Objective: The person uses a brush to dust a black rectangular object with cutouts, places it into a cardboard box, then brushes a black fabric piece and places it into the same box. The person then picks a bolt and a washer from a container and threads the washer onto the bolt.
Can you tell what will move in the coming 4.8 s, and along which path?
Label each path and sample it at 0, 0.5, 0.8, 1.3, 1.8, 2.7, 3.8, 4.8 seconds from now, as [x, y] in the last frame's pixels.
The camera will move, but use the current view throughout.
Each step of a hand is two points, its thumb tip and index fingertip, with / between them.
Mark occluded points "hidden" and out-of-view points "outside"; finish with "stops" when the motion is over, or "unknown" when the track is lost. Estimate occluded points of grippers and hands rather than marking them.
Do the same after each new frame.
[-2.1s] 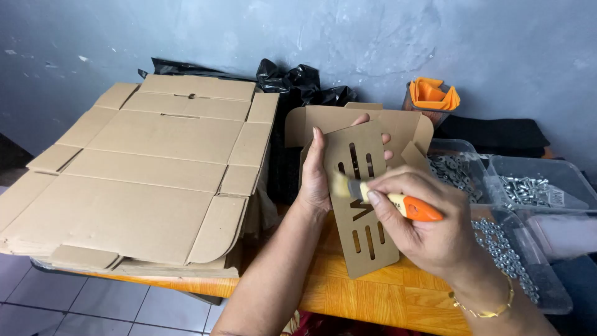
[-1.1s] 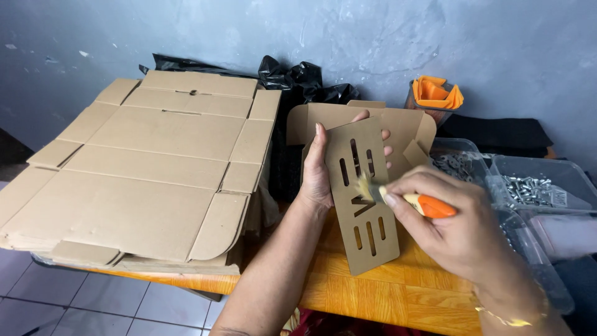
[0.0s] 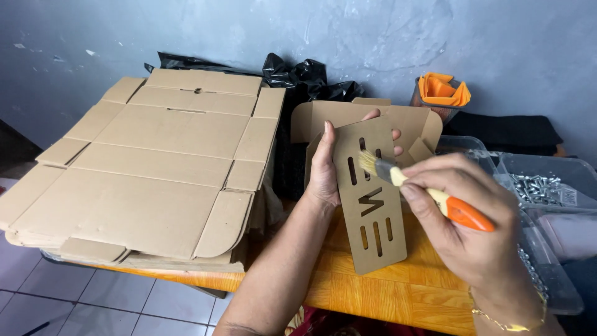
slotted plate with N cutout, black front and brown back: [369, 196] [369, 196] [368, 194] [369, 195] [368, 195] [359, 190] [359, 179] [390, 179]
paintbrush with cream and orange handle: [422, 189] [410, 186] [411, 213] [413, 191] [405, 168] [396, 222] [455, 295] [457, 283]
left hand: [327, 123]/[377, 113] [327, 123]/[374, 113] [324, 123]/[372, 112] [329, 122]/[376, 113] [328, 120]/[375, 115] [311, 119]/[365, 106] [288, 113]/[331, 98] [320, 126]/[357, 111]
right hand: [405, 188]/[409, 184] [395, 193]/[400, 184] [397, 211]/[400, 217] [397, 186]/[397, 187] [390, 166]/[393, 162] [401, 254]/[381, 230] [435, 296]/[428, 294] [445, 248]/[456, 258]

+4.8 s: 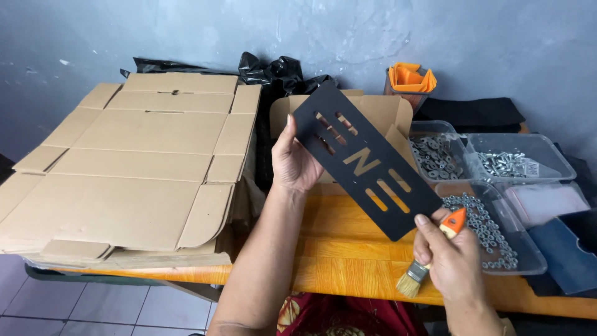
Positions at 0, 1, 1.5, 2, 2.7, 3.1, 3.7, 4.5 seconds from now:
slotted plate with N cutout, black front and brown back: [362, 161] [334, 170] [338, 171] stops
paintbrush with cream and orange handle: [431, 254] [352, 123] [404, 182] [393, 279] [342, 171] [382, 268] [354, 257] [377, 229]
left hand: [291, 116]/[325, 100] [263, 106]/[321, 88] [277, 107]/[341, 93] [277, 108]/[346, 94] [282, 110]/[352, 96] [283, 109]/[353, 95] [278, 110]/[344, 94] [279, 112]/[345, 95]
right hand: [419, 223]/[429, 231] [347, 135]/[342, 114] [413, 212]/[394, 174] [400, 314]/[370, 282] [346, 194]/[335, 172] [390, 295]/[371, 267] [348, 274]/[348, 261] [378, 250]/[384, 236]

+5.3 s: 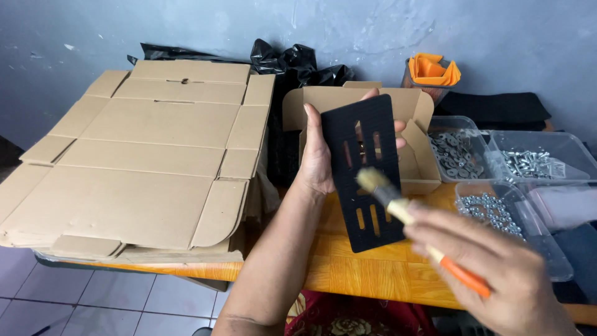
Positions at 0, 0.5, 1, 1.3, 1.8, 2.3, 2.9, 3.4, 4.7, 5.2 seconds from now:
slotted plate with N cutout, black front and brown back: [366, 176] [365, 174] [359, 163] [343, 141] [345, 142] [340, 140] [353, 152] [409, 130] [368, 165] [366, 166]
paintbrush with cream and orange handle: [415, 226] [427, 253] [380, 290] [440, 258] [382, 277] [452, 250] [447, 242] stops
left hand: [304, 107]/[377, 92] [301, 108]/[368, 90] [284, 109]/[348, 80] [267, 132]/[308, 65] [269, 132]/[307, 67] [252, 117]/[275, 75] [263, 117]/[293, 89] [307, 99]/[312, 93] [367, 171]/[352, 151] [365, 175]/[350, 149]
right hand: [423, 262]/[416, 229] [420, 274]/[424, 251] [383, 304]/[378, 291] [429, 270]/[430, 254] [387, 308]/[377, 281] [429, 272]/[442, 243] [454, 219]/[482, 172] [497, 156]/[495, 130] [414, 161]/[421, 169] [423, 150]/[420, 151]

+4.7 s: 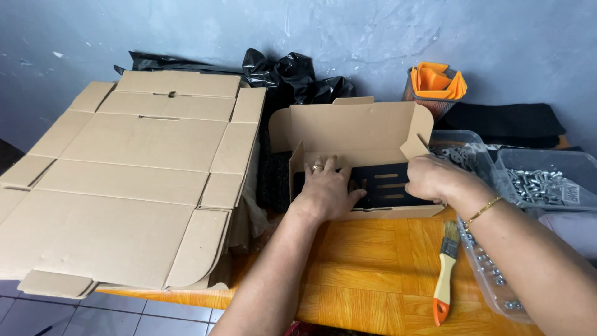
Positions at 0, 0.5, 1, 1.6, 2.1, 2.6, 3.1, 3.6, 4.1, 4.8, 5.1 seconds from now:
slotted plate with N cutout, black front and brown back: [364, 185] [362, 187] [358, 191] [359, 200] [359, 198] [361, 198] stops
left hand: [362, 193]/[348, 170] [360, 198]/[345, 167] [368, 189]/[347, 174] [368, 237]/[351, 180] [364, 232]/[344, 189] [366, 242]/[337, 172] [359, 235]/[336, 180] [371, 247]/[350, 170] [372, 245]/[351, 185] [367, 174]/[362, 164] [378, 198]/[356, 188]
right hand: [413, 183]/[421, 191] [423, 171]/[420, 170] [405, 163]/[405, 165] [383, 188]/[376, 181] [386, 198]/[382, 185] [376, 195]/[370, 176] [369, 198]/[365, 183] [365, 192]/[356, 181] [371, 188]/[364, 178] [400, 181]/[397, 180] [389, 196]/[388, 197]

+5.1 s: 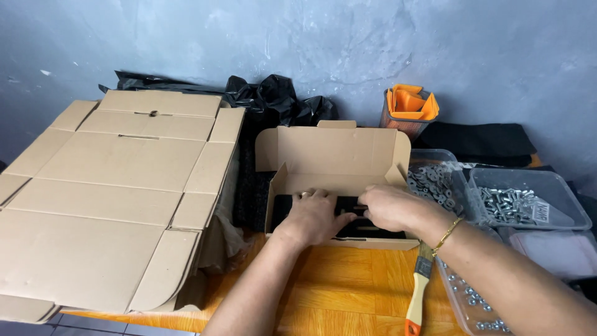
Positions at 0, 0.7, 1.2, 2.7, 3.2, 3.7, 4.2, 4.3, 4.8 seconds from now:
black fabric strip: [479, 139] [479, 139] [479, 139] [477, 125] [463, 136] [481, 133] [465, 120] [472, 116] [567, 89]
left hand: [353, 215]/[333, 205] [345, 232]/[366, 231] [377, 233]/[368, 195] [361, 213]/[357, 186] [363, 215]/[358, 188] [360, 218]/[355, 190] [361, 219]/[356, 191] [362, 219]/[357, 192] [364, 222]/[360, 194]
right hand: [365, 213]/[365, 213] [452, 131]/[453, 124] [430, 143]/[434, 132] [484, 110]/[495, 98] [449, 121]/[477, 126] [420, 146]/[443, 139] [457, 126]/[478, 114] [468, 121]/[496, 110] [578, 96]/[572, 103]

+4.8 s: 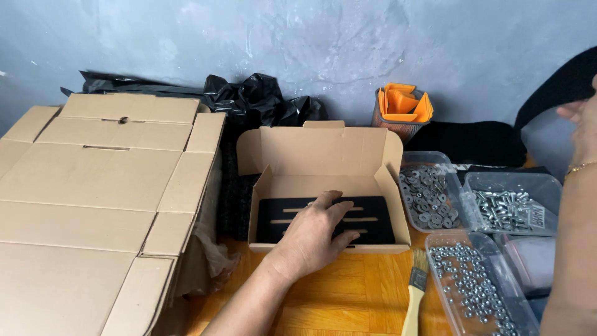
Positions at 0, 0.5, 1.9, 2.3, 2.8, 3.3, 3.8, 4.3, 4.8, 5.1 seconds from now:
paintbrush with cream and orange handle: [415, 297] [415, 297] [415, 297] [494, 333] [428, 286] [388, 272] [329, 285] [401, 304] [390, 315] [307, 294]
black fabric strip: [562, 84] [528, 119] [341, 307] [343, 315] [344, 296] [338, 293] [340, 294] [340, 298] [323, 306] [341, 298]
left hand: [355, 234]/[351, 203] [335, 204]/[350, 218] [262, 293]/[281, 264] [285, 289]/[280, 270] [303, 306]/[299, 272] [300, 308]/[298, 274] [298, 312]/[296, 279] [298, 314]/[296, 281] [287, 313]/[286, 275] [277, 322]/[272, 261]
right hand: [572, 90]/[565, 97] [519, 132]/[525, 139] outside/[420, 315] outside [417, 306]/[419, 300] [383, 299]/[380, 297] [331, 328]/[323, 315] outside outside outside/[283, 333]

